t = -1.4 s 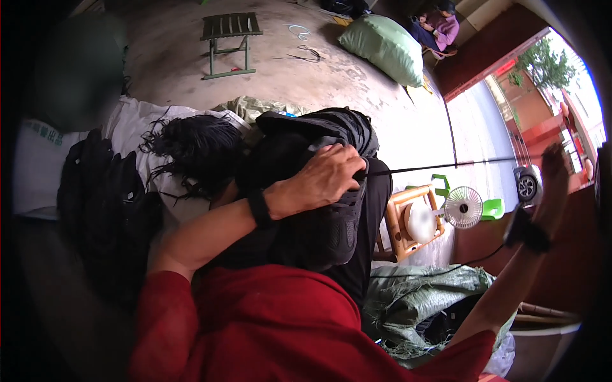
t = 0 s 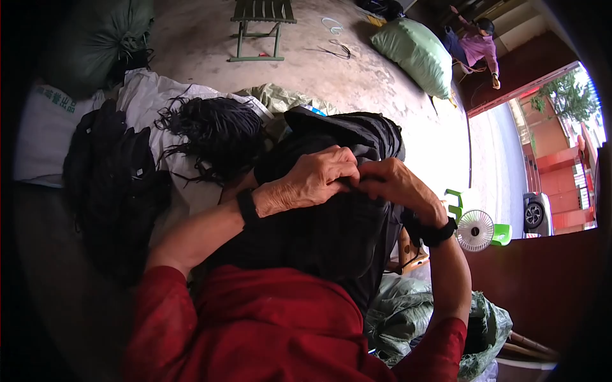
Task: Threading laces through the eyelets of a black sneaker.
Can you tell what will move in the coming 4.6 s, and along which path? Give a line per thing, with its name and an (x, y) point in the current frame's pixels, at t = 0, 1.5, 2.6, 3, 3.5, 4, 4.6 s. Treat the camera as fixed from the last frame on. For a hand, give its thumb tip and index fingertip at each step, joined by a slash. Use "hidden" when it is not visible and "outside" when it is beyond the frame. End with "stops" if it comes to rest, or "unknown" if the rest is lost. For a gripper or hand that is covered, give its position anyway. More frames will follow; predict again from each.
black sneaker upper: (349, 218) (363, 218) (359, 210) (360, 211) (360, 210) (356, 210) (355, 211)
black shoelace: (359, 186) (389, 182) (370, 190) (371, 187) (369, 187) (365, 174) (359, 176)
left hand: (343, 188)/(350, 182) (347, 166)/(359, 166) (199, 76)/(213, 68) (204, 90)/(211, 84) (141, 101)/(157, 83) (325, 155)/(325, 155) (343, 178)/(342, 175)
right hand: (365, 187)/(360, 185) (568, 211)/(568, 188) (482, 198)/(481, 192) (506, 201)/(506, 189) (489, 205)/(489, 194) (398, 173)/(393, 165) (370, 181)/(368, 173)

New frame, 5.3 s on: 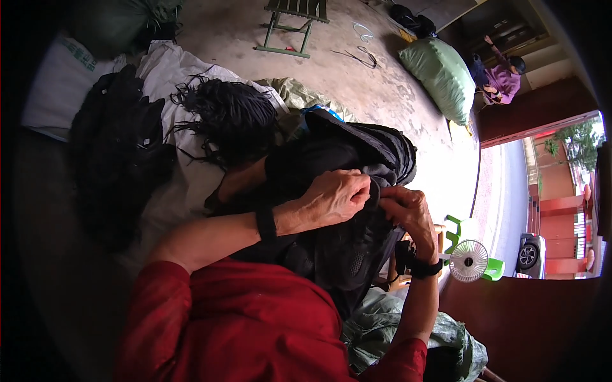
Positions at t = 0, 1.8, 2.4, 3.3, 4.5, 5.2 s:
black sneaker upper: (359, 234) (358, 226) (357, 224) (356, 223) (354, 221) (344, 226)
black shoelace: (375, 198) (388, 203) (365, 211) (366, 212) (363, 212) (378, 214)
left hand: (363, 193)/(360, 192) (360, 194)/(367, 188) (354, 189)/(379, 170) (344, 193)/(362, 190) (339, 224)/(343, 214) (385, 196)/(387, 191)
right hand: (382, 202)/(379, 197) (533, 226)/(531, 209) (454, 276)/(453, 270) (400, 248)/(398, 246) (406, 227)/(406, 220) (392, 207)/(396, 208)

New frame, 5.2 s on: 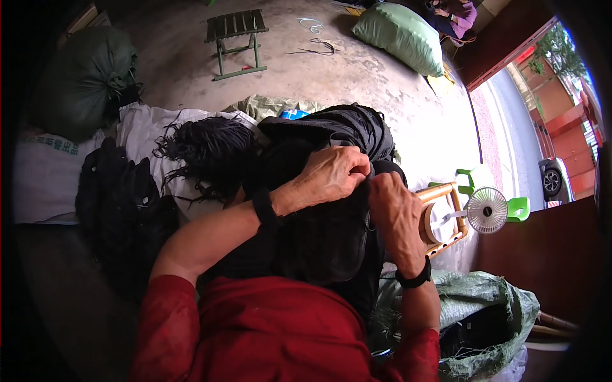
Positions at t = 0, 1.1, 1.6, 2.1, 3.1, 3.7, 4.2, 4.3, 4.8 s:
black sneaker upper: (335, 218) (342, 212) (321, 114) (324, 94) stops
black sneaker upper: hidden hidden (326, 205) (326, 205) (330, 213) (325, 214) (330, 216) (328, 216) (337, 216)
black shoelace: (363, 196) (350, 192) hidden hidden hidden hidden hidden hidden hidden
left hand: (361, 176)/(361, 170) (258, 148)/(259, 123) (331, 87)/(332, 75) (298, 164)/(304, 155) (319, 186)/(332, 171) (317, 184)/(330, 166) (320, 188)/(326, 166) (317, 187)/(325, 162) (318, 183)/(328, 159)
right hand: (373, 184)/(378, 183) (375, 253)/(361, 255) (385, 102)/(352, 101) (395, 136)/(382, 128) (353, 199)/(360, 174) (336, 191)/(353, 160) (338, 229)/(329, 206) (330, 228)/(324, 201) (386, 262)/(384, 256)

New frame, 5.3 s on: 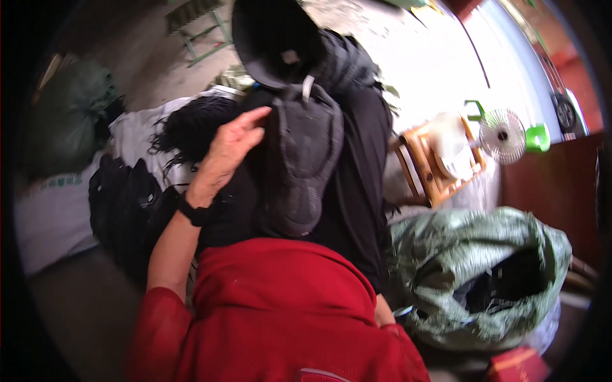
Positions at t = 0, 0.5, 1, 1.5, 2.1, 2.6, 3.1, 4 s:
black shoelace: hidden (389, 230) (383, 198) (267, 187) (173, 62) hidden hidden (290, 279)
left hand: (262, 133)/(269, 111) (269, 133)/(277, 113) (299, 181)/(343, 150) (100, 123)/(107, 104) unknown
right hand: (352, 240)/(348, 237) (406, 240)/(411, 230) (424, 209)/(422, 187) (447, 168)/(440, 142) (539, 108)/(538, 81) (570, 253)/(572, 244) (571, 238)/(574, 226) (331, 182)/(332, 178)

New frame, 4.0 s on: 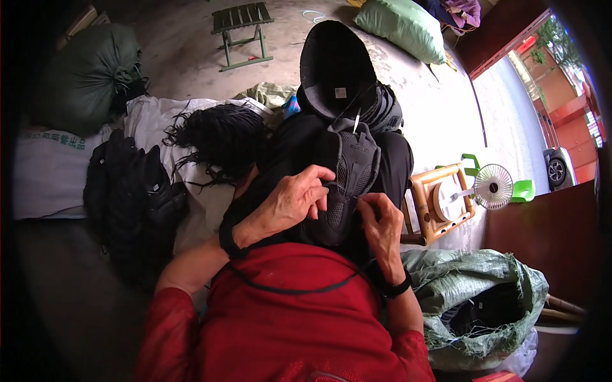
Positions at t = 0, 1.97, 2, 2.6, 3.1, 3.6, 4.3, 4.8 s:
black sneaker upper: (346, 181) (349, 176) (350, 177) (350, 170) (346, 171) (358, 175) (350, 178) (346, 178)
black shoelace: (296, 290) (312, 288) (312, 287) (316, 278) (304, 278) (315, 287) (306, 292) (342, 192)
left hand: (328, 190)/(331, 181) (343, 190)/(343, 185) (340, 192)/(340, 187) (338, 195)/(334, 188) (334, 195)/(332, 188) (342, 192)/(343, 186) (341, 192)/(337, 186) (175, 134)/(181, 134)
right hand: (360, 203)/(362, 200) (359, 192)/(360, 196) (355, 194)/(358, 198) (349, 191)/(353, 200) (342, 192)/(347, 199) (359, 200)/(365, 199) (351, 195)/(351, 197) (469, 222)/(467, 211)

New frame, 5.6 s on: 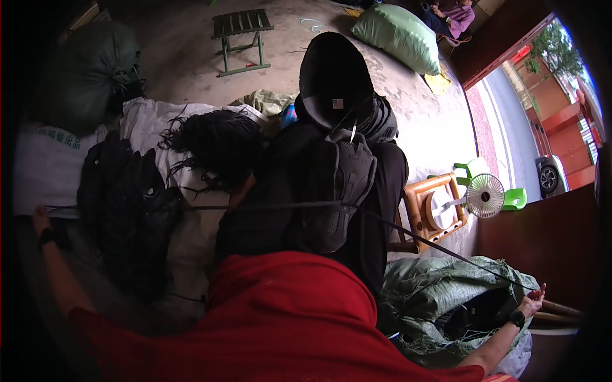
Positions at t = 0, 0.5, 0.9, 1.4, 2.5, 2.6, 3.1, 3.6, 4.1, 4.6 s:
black shoelace: (342, 204) (343, 203) (342, 206) (341, 203) (354, 195) hidden hidden hidden hidden hidden
left hand: (36, 198)/(34, 195) (273, 165)/(275, 158) (324, 197)/(318, 191) (318, 201)/(316, 195) (327, 210)/(328, 204) (323, 209)/(327, 204) (330, 214)/(335, 210) (331, 216)/(340, 205) (329, 210)/(338, 206) (335, 209)/(343, 205)
right hand: (532, 291)/(534, 284) (418, 213)/(415, 205) (366, 212)/(366, 211) (359, 209)/(363, 209) (371, 208)/(368, 199) (362, 216)/(355, 207) (367, 226)/(367, 217) (364, 224)/(358, 210) (363, 209)/(366, 207) (361, 212)/(366, 208)

